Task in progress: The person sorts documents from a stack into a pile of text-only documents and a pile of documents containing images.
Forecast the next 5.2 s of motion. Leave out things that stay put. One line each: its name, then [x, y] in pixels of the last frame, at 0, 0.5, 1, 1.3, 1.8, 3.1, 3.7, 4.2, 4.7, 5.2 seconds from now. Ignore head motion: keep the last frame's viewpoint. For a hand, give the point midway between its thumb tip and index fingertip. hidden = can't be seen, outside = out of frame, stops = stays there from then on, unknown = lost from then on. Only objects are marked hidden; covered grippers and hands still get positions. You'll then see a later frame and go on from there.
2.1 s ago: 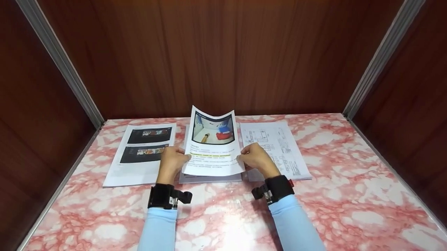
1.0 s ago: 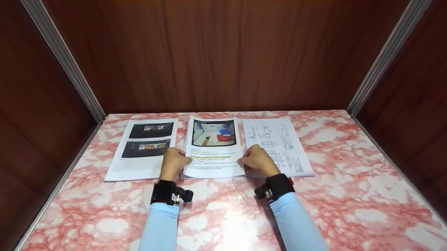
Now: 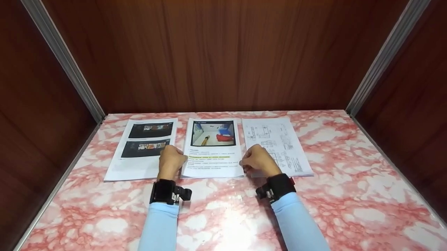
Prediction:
left hand: [187, 156] [183, 157] [185, 156] [187, 156] [176, 147] [122, 164] [120, 159] [117, 157] [122, 157] [126, 154]
right hand: [245, 162] [245, 162] [246, 161] [246, 158] [221, 152] [170, 163] [171, 164] [169, 160] [172, 161] [179, 153]

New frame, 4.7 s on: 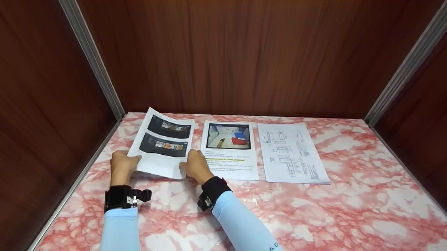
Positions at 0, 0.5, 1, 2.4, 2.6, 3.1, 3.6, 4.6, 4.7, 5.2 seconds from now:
sheet with two dark screenshots: [163, 146] [166, 142] [189, 132] [231, 143] [230, 144] [230, 147] stops
left hand: [141, 154] [145, 151] [163, 142] [207, 150] [207, 150] [205, 152] [205, 155] stops
right hand: [189, 160] [196, 153] [219, 142] [260, 150] [259, 150] [258, 152] [258, 157] stops

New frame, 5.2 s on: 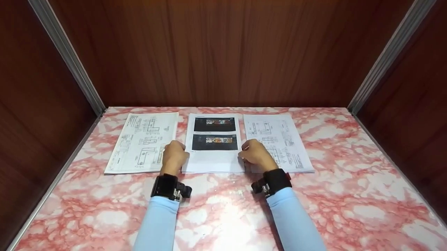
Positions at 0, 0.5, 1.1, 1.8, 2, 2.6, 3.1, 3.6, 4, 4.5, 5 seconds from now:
left hand: [189, 149] [188, 153] [189, 152] [189, 149] [189, 143] [138, 135] [121, 154] [117, 162] [117, 159] [116, 159] [125, 159]
right hand: [245, 150] [246, 151] [246, 151] [246, 147] [243, 146] [192, 138] [177, 154] [176, 162] [172, 161] [171, 155] [178, 160]

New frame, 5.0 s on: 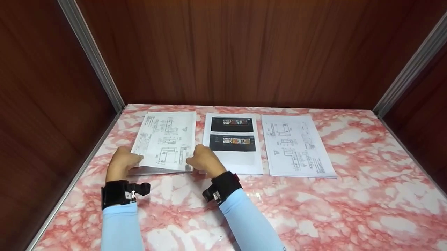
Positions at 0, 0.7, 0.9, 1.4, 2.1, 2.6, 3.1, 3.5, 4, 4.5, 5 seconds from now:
greenish-white technical drawing sheet: [164, 141] [165, 141] [165, 141] [165, 141] [166, 140] [167, 137] [166, 141] [166, 141] [168, 138] [179, 124] [225, 113]
left hand: [144, 157] [147, 158] [149, 156] [151, 155] [143, 150] [142, 151] [143, 152] [144, 149] [145, 143] [155, 129] [199, 118]
right hand: [195, 160] [195, 154] [192, 150] [195, 148] [197, 151] [196, 149] [194, 151] [197, 146] [197, 141] [212, 131] [258, 122]

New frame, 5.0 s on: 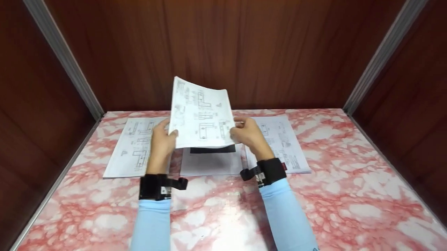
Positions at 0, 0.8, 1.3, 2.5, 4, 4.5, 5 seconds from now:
greenish-white technical drawing sheet: [202, 116] [258, 121] [268, 125] [272, 141] stops
left hand: [178, 122] [235, 126] [245, 129] [255, 150] [255, 148] [256, 146] [261, 138]
right hand: [235, 124] [288, 125] [296, 131] [299, 142] [302, 147] [304, 146] [305, 134]

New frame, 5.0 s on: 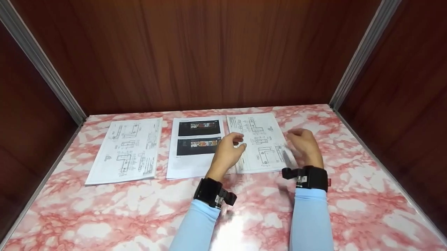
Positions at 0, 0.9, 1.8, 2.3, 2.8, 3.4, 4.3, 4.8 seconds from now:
left hand: [247, 138] [150, 136] [110, 158] [108, 159] [100, 156] [101, 162] [107, 163] [105, 164]
right hand: [291, 131] [187, 136] [157, 159] [155, 162] [152, 162] [157, 158] [156, 160] [157, 153]

